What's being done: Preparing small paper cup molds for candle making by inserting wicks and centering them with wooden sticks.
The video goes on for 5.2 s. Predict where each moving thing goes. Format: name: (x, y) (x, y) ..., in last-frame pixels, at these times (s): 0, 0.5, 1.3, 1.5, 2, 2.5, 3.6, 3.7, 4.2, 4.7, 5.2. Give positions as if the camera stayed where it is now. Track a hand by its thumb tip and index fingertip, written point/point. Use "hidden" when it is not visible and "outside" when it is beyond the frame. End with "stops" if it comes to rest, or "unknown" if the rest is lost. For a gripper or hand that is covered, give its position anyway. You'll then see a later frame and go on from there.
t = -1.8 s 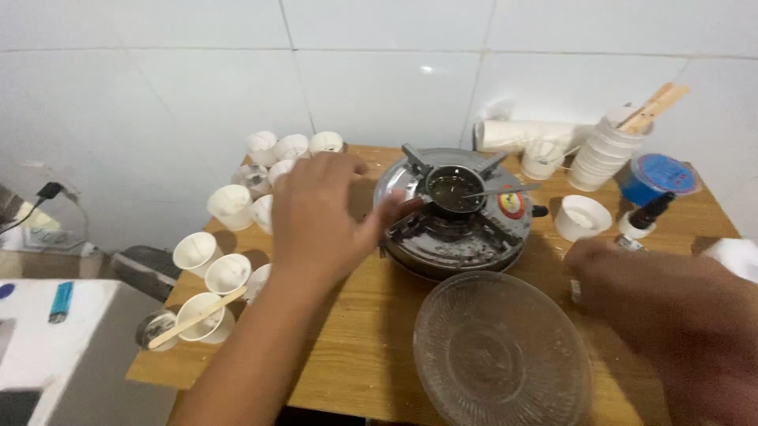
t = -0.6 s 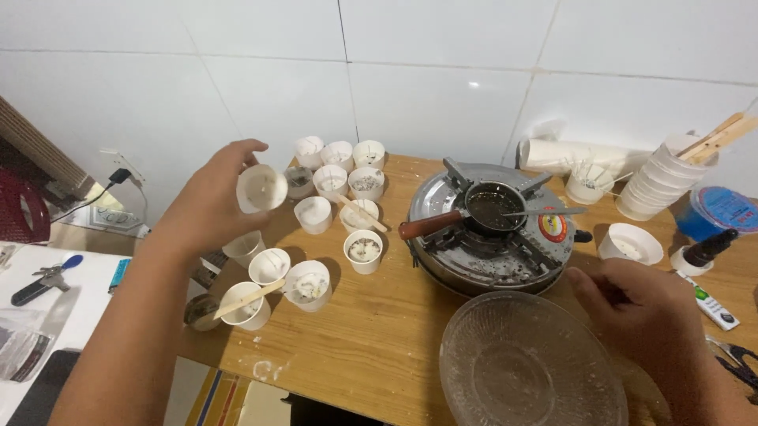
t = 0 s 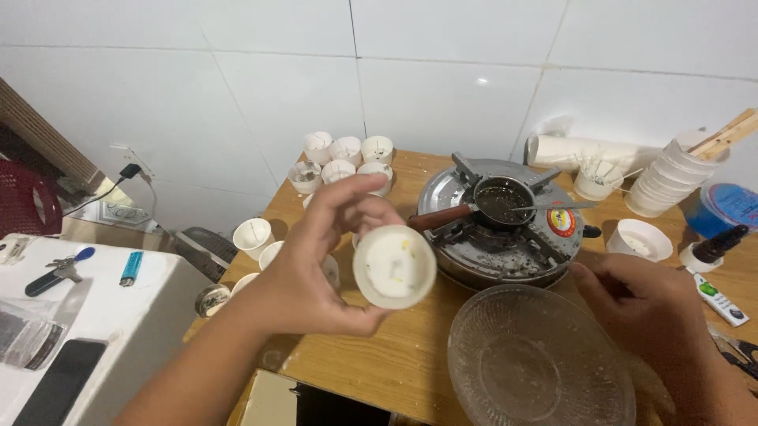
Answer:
paper cup candle with wick and yellow flecks: (394, 267) (451, 274) (417, 222) (422, 226) (422, 231) (437, 244) (279, 180) (282, 188) (292, 205) (305, 205) (305, 205)
clear plastic plate: (540, 367) (540, 367) (540, 367) (540, 367) (540, 367) (540, 367) (540, 367) (540, 367) (540, 367) (540, 367) (561, 372)
left hand: (384, 306)/(379, 182) (432, 301)/(419, 196) (430, 261)/(372, 163) (428, 262)/(379, 167) (396, 239)/(409, 186) (419, 258)/(422, 204) (287, 199)/(267, 149) (287, 203)/(272, 155) (310, 192)/(292, 149) (444, 286)/(442, 257) (461, 323)/(461, 304)
right hand: (581, 271)/(599, 295) (576, 276)/(586, 288) (582, 272)/(586, 280) (598, 269)/(618, 293) (608, 268)/(653, 294) (592, 272)/(636, 297) (583, 281)/(607, 294) (583, 283)/(608, 297) (577, 288)/(608, 302) (575, 314)/(625, 337) (595, 319)/(641, 335)

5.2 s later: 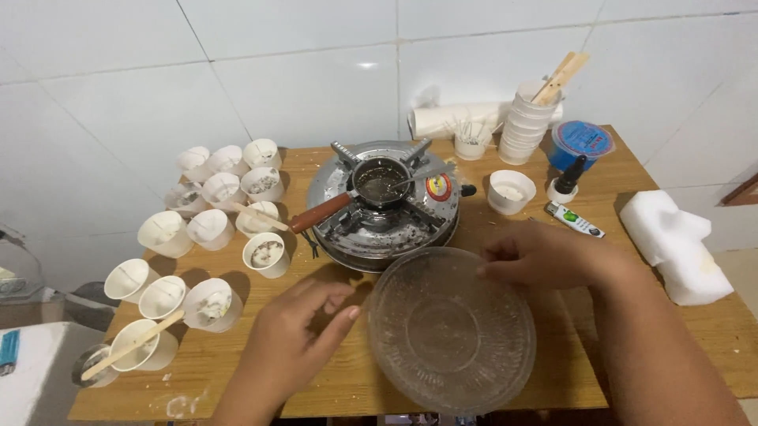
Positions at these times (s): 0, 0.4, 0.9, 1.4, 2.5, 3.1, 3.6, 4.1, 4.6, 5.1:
clear plastic plate: (451, 330) (453, 328) (452, 320) (455, 313) (418, 305) (425, 326) (428, 324) (439, 333) (453, 368) (453, 366)
ribbed grey-white wax pieces: (525, 256) (525, 256) (525, 256) (525, 256) (525, 256) (525, 256) (525, 256) (525, 256) (521, 258) (542, 230)
left hand: (354, 313)/(354, 293) (370, 318)/(388, 296) (366, 315)/(405, 268) (379, 286)/(401, 254) (363, 295)/(378, 235) (372, 284)/(399, 254) (382, 294)/(390, 252) (386, 306)/(402, 261) (389, 346)/(424, 304) (395, 342)/(425, 302)
right hand: (481, 271)/(516, 275) (482, 266)/(514, 276) (490, 265)/(520, 270) (490, 258)/(523, 263) (465, 249)/(479, 259) (671, 234)/(717, 195) (631, 234)/(673, 200) (527, 281)/(518, 226) (518, 275)/(511, 231) (549, 233)/(526, 212)

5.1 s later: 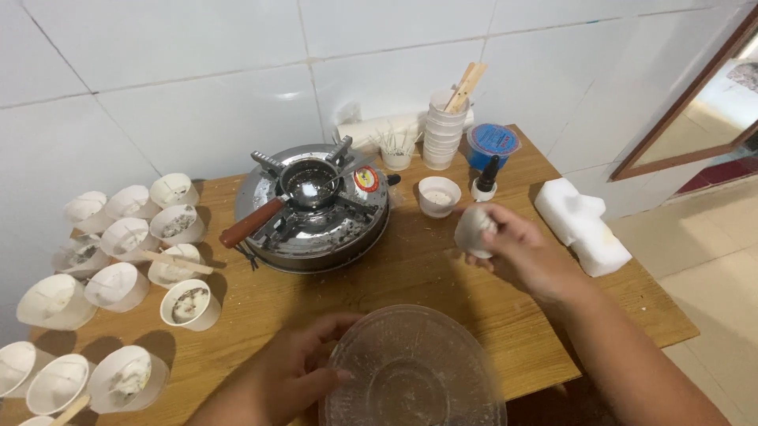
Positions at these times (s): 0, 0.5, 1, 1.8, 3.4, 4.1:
clear plastic plate: (412, 388) (412, 389) (410, 387) (409, 360) stops
ribbed grey-white wax pieces: (475, 231) (489, 220) (483, 218) (459, 219) (443, 193) (443, 202)
right hand: (481, 235)/(458, 216) (507, 193)/(468, 201) (496, 205)/(473, 193) (448, 244)/(453, 194) (432, 207)/(435, 172) (434, 216)/(446, 191)

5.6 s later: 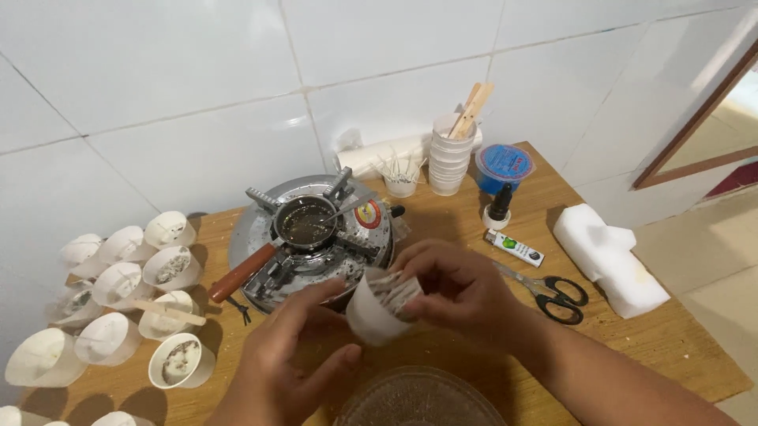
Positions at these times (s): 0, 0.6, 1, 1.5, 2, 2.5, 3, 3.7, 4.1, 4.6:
ribbed grey-white wax pieces: (397, 293) (401, 287) (432, 244) (432, 237) (426, 240) (426, 246) (433, 245) stops
short white paper cup: (379, 310) (362, 319) (352, 325) (320, 359) (312, 335) (324, 342) (320, 350) (334, 343) stops
left hand: (358, 350)/(340, 287) (373, 355)/(348, 285) (369, 355)/(344, 293) (362, 357)/(324, 311) (340, 367)/(309, 297) (353, 362)/(312, 317) (354, 356)/(325, 312) (369, 368)/(334, 308) (367, 367)/(335, 302) (369, 366)/(341, 301)
right hand: (409, 304)/(403, 281) (420, 291)/(412, 274) (456, 233)/(438, 233) (434, 233)/(440, 238) (426, 244)/(432, 238) (424, 259)/(431, 247) (431, 264)/(437, 246) (432, 253)/(426, 220) (566, 213)/(580, 189) (583, 270)/(639, 204)

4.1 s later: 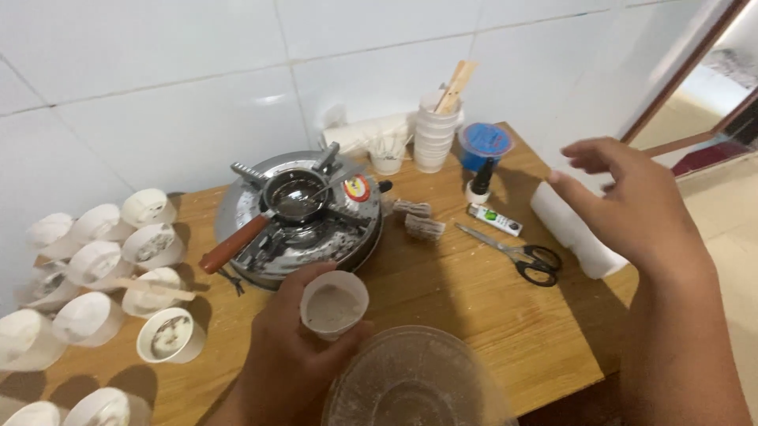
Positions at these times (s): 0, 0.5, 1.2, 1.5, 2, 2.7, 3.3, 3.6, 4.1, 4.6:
large white wax block: (576, 230) (573, 228) (550, 217) (525, 216) stops
small white wax cube: (588, 208) (588, 208) (555, 201) (544, 199) (524, 195) (526, 185) (532, 181) (537, 176) (540, 162) (581, 151)
right hand: (547, 178)/(560, 157) (561, 233)/(609, 172) (523, 224)/(548, 165) (498, 221)/(522, 163) (523, 209)/(516, 183) (524, 195)/(528, 175) (530, 189)/(533, 170) (535, 181)/(538, 167) (554, 160)/(541, 153) (593, 148)/(585, 132)

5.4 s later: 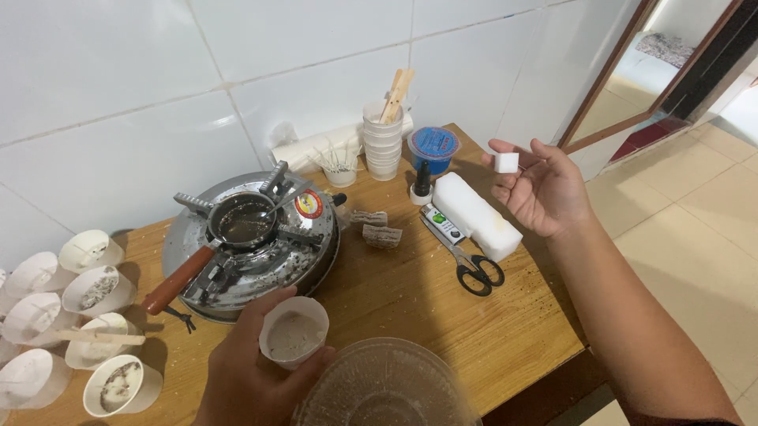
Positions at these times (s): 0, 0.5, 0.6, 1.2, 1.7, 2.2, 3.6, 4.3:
small white wax cube: (507, 163) (498, 171) (499, 172) (496, 174) (475, 181) (469, 188) (506, 155) (486, 170)
right hand: (532, 143)/(493, 146) (521, 152)/(482, 155) (515, 157)/(481, 155) (498, 162)/(485, 152) (469, 192)/(465, 173) (466, 202)/(472, 172) (510, 161)/(504, 152) (486, 177)/(492, 166)

